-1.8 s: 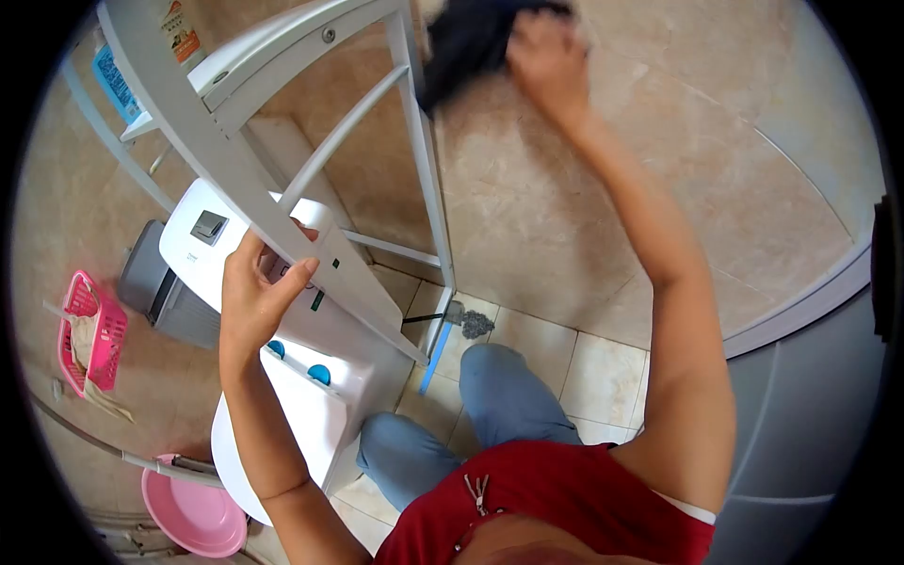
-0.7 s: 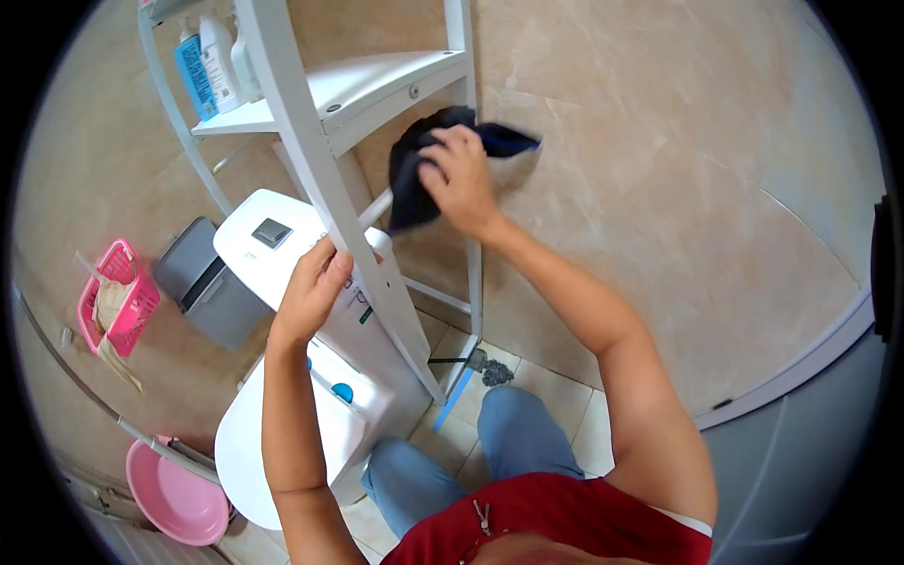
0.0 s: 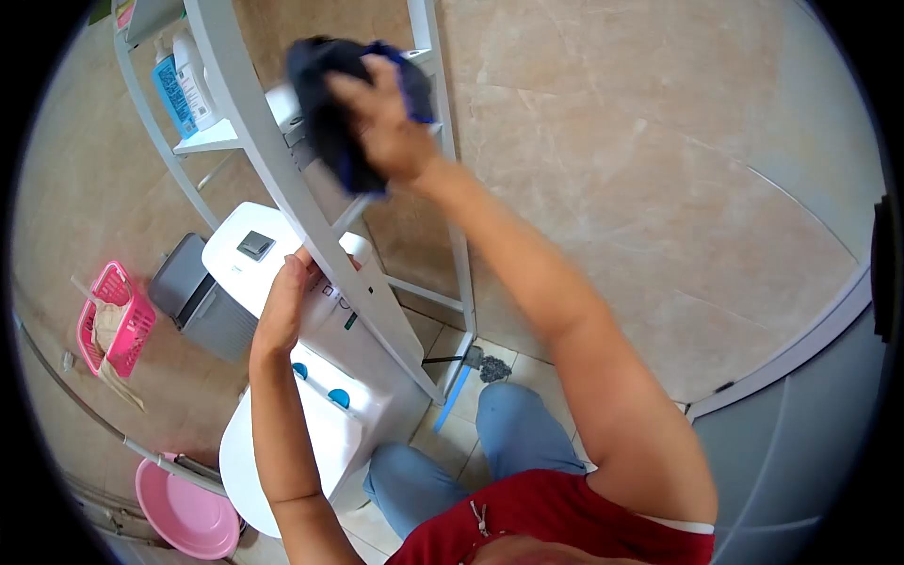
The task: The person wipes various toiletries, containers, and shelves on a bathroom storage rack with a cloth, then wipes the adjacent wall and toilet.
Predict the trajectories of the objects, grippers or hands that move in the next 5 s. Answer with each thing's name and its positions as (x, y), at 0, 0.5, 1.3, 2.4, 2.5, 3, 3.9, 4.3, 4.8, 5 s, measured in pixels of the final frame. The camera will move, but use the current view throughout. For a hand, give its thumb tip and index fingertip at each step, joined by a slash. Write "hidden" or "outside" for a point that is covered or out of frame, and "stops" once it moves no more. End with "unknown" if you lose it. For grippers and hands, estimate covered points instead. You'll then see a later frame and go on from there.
dark navy cloth: (346, 106) (370, 48) (577, 283) (777, 318) (805, 293) (605, 160) (360, 187) (384, 265) (395, 301) (374, 255)
left hand: (288, 255)/(349, 255) (309, 257)/(344, 253) (310, 268)/(339, 257) (316, 268)/(313, 241) (320, 267)/(319, 244) (334, 269)/(335, 262) (231, 239)/(286, 208) (229, 240)/(285, 208) (256, 251)/(266, 239) (268, 251)/(265, 243)
right hand: (352, 114)/(326, 83) (394, 60)/(371, 52) (588, 305)/(581, 299) (770, 305)/(780, 315) (798, 268)/(812, 279) (571, 205)/(573, 190) (374, 219)/(366, 191) (378, 305)/(372, 277) (392, 297)/(380, 305) (383, 265)/(363, 268)

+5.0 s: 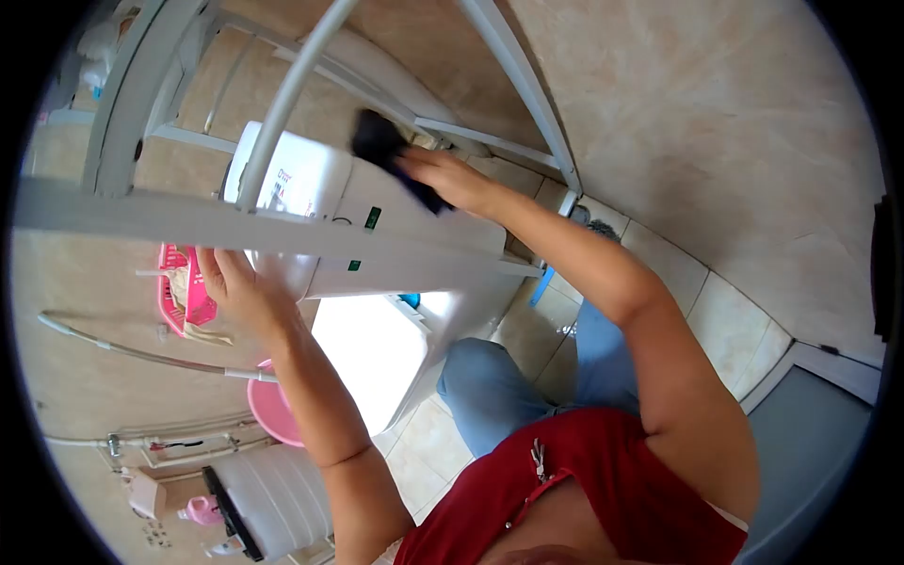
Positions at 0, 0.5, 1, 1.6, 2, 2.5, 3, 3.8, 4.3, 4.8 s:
dark navy cloth: (388, 148) (422, 166) (291, 118) (464, 187) (438, 172) (388, 233) (397, 372) (331, 303) (361, 412) (355, 360)
left hand: (214, 233)/(220, 212) (205, 241)/(220, 219) (202, 254)/(216, 227) (207, 238)/(220, 216) (217, 226)/(229, 212) (206, 244)/(219, 219) (307, 363)/(309, 360) (331, 406)/(319, 403) (326, 418)/(322, 409) (327, 419)/(325, 408)
right hand: (398, 163)/(382, 165) (428, 184)/(415, 186) (282, 132)/(273, 133) (469, 191)/(460, 174) (446, 183)/(435, 157) (405, 225)/(377, 198) (416, 377)/(387, 368) (337, 313)/(330, 300) (348, 407)/(342, 400) (359, 374)/(340, 365)

